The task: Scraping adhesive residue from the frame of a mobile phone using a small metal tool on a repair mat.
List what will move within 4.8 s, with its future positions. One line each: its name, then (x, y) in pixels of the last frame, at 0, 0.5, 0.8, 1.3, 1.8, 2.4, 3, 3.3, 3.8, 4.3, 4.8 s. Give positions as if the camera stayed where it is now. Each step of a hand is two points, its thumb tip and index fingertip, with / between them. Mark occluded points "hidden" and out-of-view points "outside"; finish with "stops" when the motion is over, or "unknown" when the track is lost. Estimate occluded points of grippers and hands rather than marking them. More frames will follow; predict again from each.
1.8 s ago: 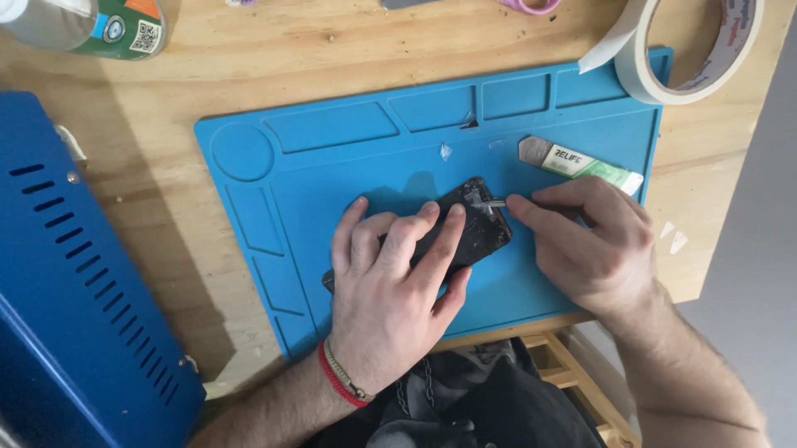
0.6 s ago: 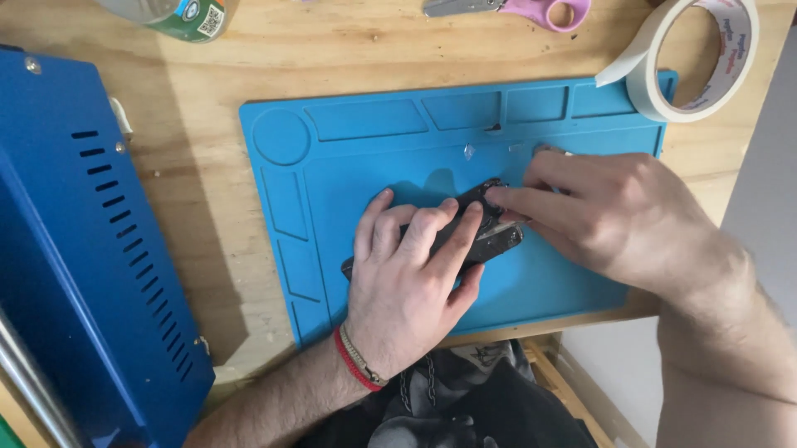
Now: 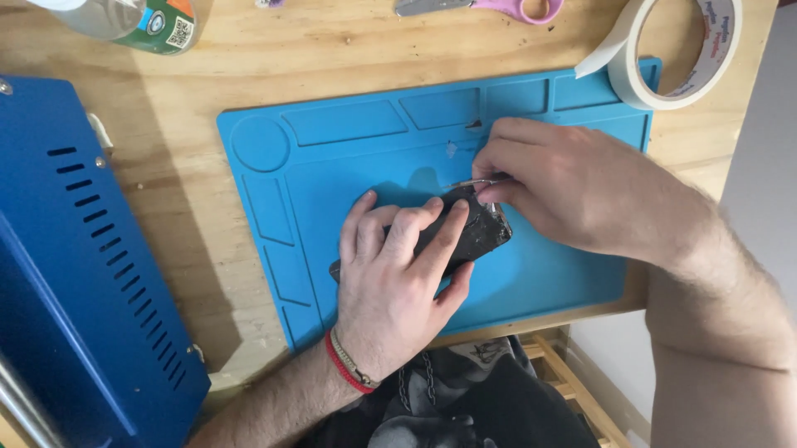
thin metal scraping tool: (486, 182) (495, 167) (534, 122) (591, 106) (597, 119) (559, 165) (493, 214) (490, 212) (494, 222) (488, 218) (556, 165)
larger clear adhesive scrap: (487, 203) (487, 202) (514, 162) (518, 120) (516, 126) (542, 111) (571, 94) stops
right hand: (490, 189)/(488, 187) (497, 186)/(502, 187) (530, 153)/(537, 159) (511, 141)/(540, 130) (515, 131)/(539, 133) (511, 176)/(514, 162) (507, 190)/(497, 197) (511, 193)/(515, 202) (518, 180)/(505, 196) (522, 187)/(502, 200) (581, 167)/(558, 136)

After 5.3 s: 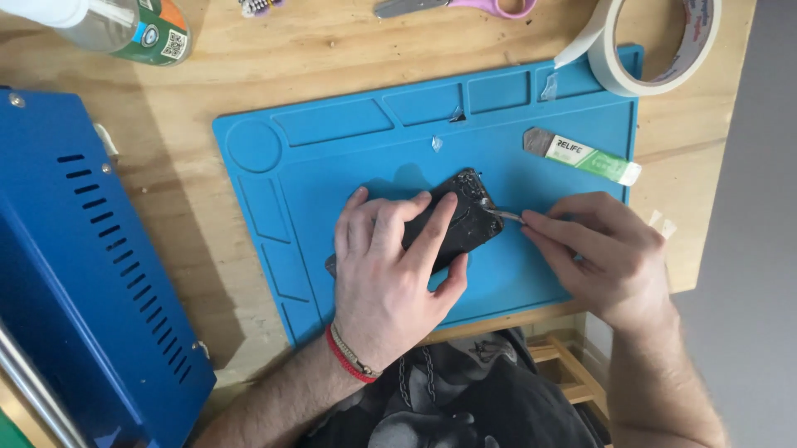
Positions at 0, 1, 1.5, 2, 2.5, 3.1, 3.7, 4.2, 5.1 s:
thin metal scraping tool: (521, 219) (509, 212) (571, 198) (533, 110) (539, 125) (561, 126) (581, 131) (594, 149) (497, 218)
tiny clear adhesive scrap: (484, 202) (484, 202) (553, 168) (490, 81) (492, 98) (533, 87) (564, 106) (618, 78) hidden
left hand: (462, 249)/(453, 201) (459, 250)/(454, 202) (459, 251)/(454, 200) (456, 253)/(450, 202) (460, 253)/(452, 204) (461, 251)/(453, 202) (461, 253)/(453, 201) (467, 253)/(451, 211) (350, 269)/(352, 248)
right hand: (531, 227)/(529, 220) (520, 209)/(516, 217) (536, 203)/(547, 191) (535, 123)/(539, 84) (532, 134)/(504, 92) (539, 154)/(536, 135) (513, 165)/(547, 160) (594, 187)/(560, 197) (491, 321)/(461, 206)

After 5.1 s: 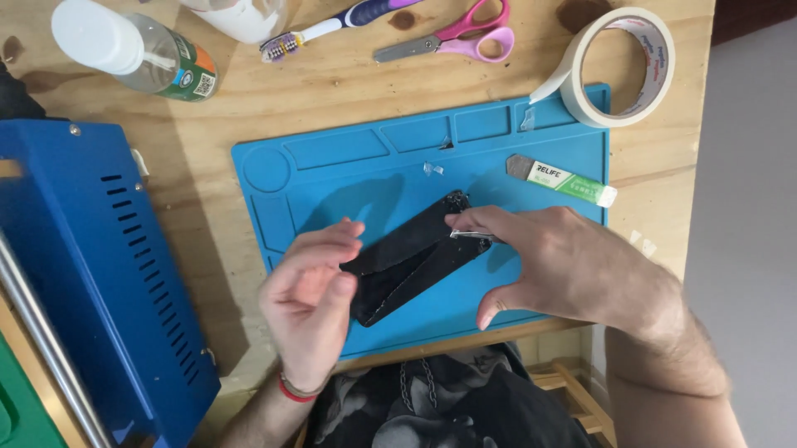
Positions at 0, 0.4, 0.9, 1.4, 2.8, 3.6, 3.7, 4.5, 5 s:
thin metal scraping tool: (486, 235) (519, 226) (524, 217) (646, 199) (620, 391) (543, 384) (540, 384) (543, 375) (543, 339)
black cracked phone: (413, 258) (413, 258) (413, 241) (419, 240) (447, 243) (443, 228) stops
left hand: (348, 276)/(351, 259) (297, 334)/(300, 347) (428, 271)/(390, 213) (438, 284)/(404, 231) (409, 250)/(407, 243) (611, 320)/(619, 295) (612, 318)/(617, 299) (598, 307)/(613, 297) (586, 285)/(579, 279)
right hand: (481, 332)/(453, 224) (501, 332)/(458, 217) (501, 293)/(467, 212) outside/(607, 236) (681, 280)/(620, 438) (591, 294)/(542, 414) (586, 287)/(537, 405) (597, 302)/(530, 407) (599, 305)/(558, 340)

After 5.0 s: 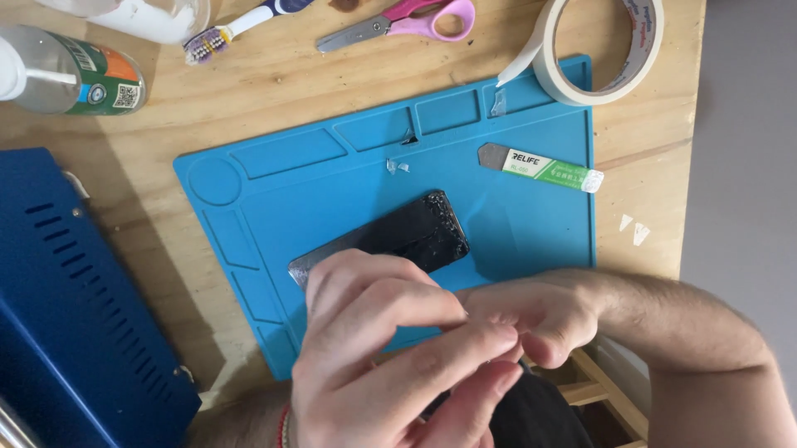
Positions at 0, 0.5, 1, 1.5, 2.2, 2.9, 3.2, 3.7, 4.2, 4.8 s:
thin metal scraping tool: (494, 373) (493, 335) (488, 340) (482, 345) (489, 331) (495, 319) (489, 321) (486, 320) (483, 318) (490, 287)
left hand: (512, 340)/(511, 326) (527, 354)/(522, 347) (488, 334)/(496, 339) (371, 270)/(384, 272) (543, 364)/(535, 359) (538, 356)/(544, 374) (514, 362)/(530, 377) (492, 344)/(492, 360) (360, 295)/(408, 251) outside/(436, 423)
right hand: (538, 353)/(516, 366) (541, 359)/(513, 369) (526, 344)/(455, 384) (532, 330)/(470, 433) (545, 374)/(474, 376) (548, 384)/(493, 374) (545, 373)/(503, 351) (519, 351)/(501, 355) (534, 337)/(459, 402) (505, 361)/(495, 345)

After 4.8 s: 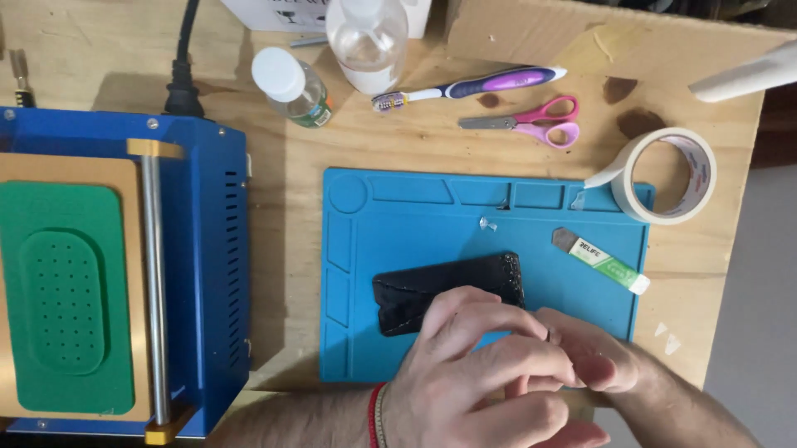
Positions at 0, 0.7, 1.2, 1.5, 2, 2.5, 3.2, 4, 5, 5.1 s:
thin metal scraping tool: (575, 335) (581, 313) (602, 273) (609, 261) (618, 305) (610, 422) (600, 408) (603, 408) (619, 288) (621, 287)
left hand: (610, 437)/(541, 417) (539, 350)/(512, 337) (493, 283)/(478, 275) (496, 277)/(480, 272) (538, 357)/(520, 329) (543, 366)/(536, 331) (548, 364)/(551, 349) (553, 361)/(541, 340) (489, 319)/(461, 308) (493, 319)/(466, 308)
right hand: (561, 410)/(539, 403) (582, 357)/(563, 359) (622, 306)/(583, 320) (634, 296)/(602, 332) (545, 321)/(547, 310) (529, 329)/(574, 364) (535, 364)/(556, 385) (524, 335)/(608, 381) (615, 308)/(582, 345) (617, 307)/(592, 353)

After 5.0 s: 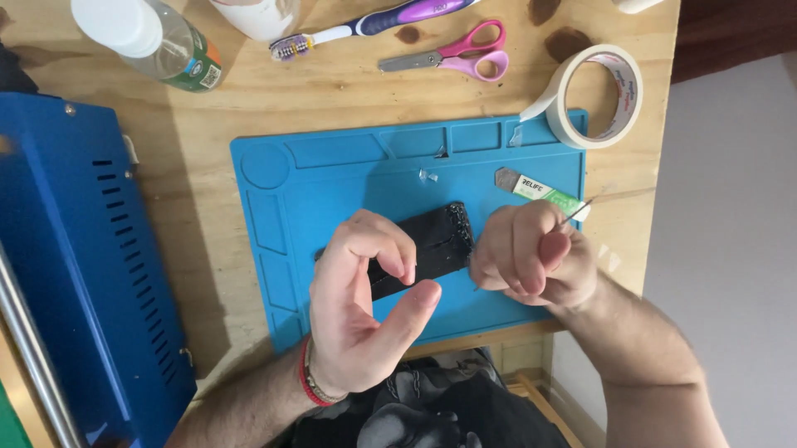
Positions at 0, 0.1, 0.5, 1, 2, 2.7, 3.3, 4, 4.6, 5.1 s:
thin metal scraping tool: (560, 224) (562, 222) (594, 266) (522, 261) (496, 240) (558, 148) (470, 145) (473, 194) (505, 181) (504, 160)
tiny clear adhesive scrap: hidden hidden hidden hidden (460, 248) (442, 192) (426, 141) (426, 201) hidden hidden
left hand: (432, 282)/(400, 276) (437, 281)/(406, 275) (446, 276)/(413, 269) (508, 334)/(537, 282) (397, 299)/(360, 229) (395, 291)/(356, 228) (395, 296)/(363, 228) (350, 279)/(351, 240) (441, 189)/(446, 200) (362, 153)/(389, 139)
right hand: (558, 246)/(531, 288) (560, 245)/(541, 294) (608, 327)/(590, 368) (531, 349)/(533, 374) (468, 283)/(456, 190) (541, 171)/(522, 128) (480, 144)/(473, 139) (488, 186)/(477, 190) (512, 181)/(488, 180) (517, 149)/(504, 152)

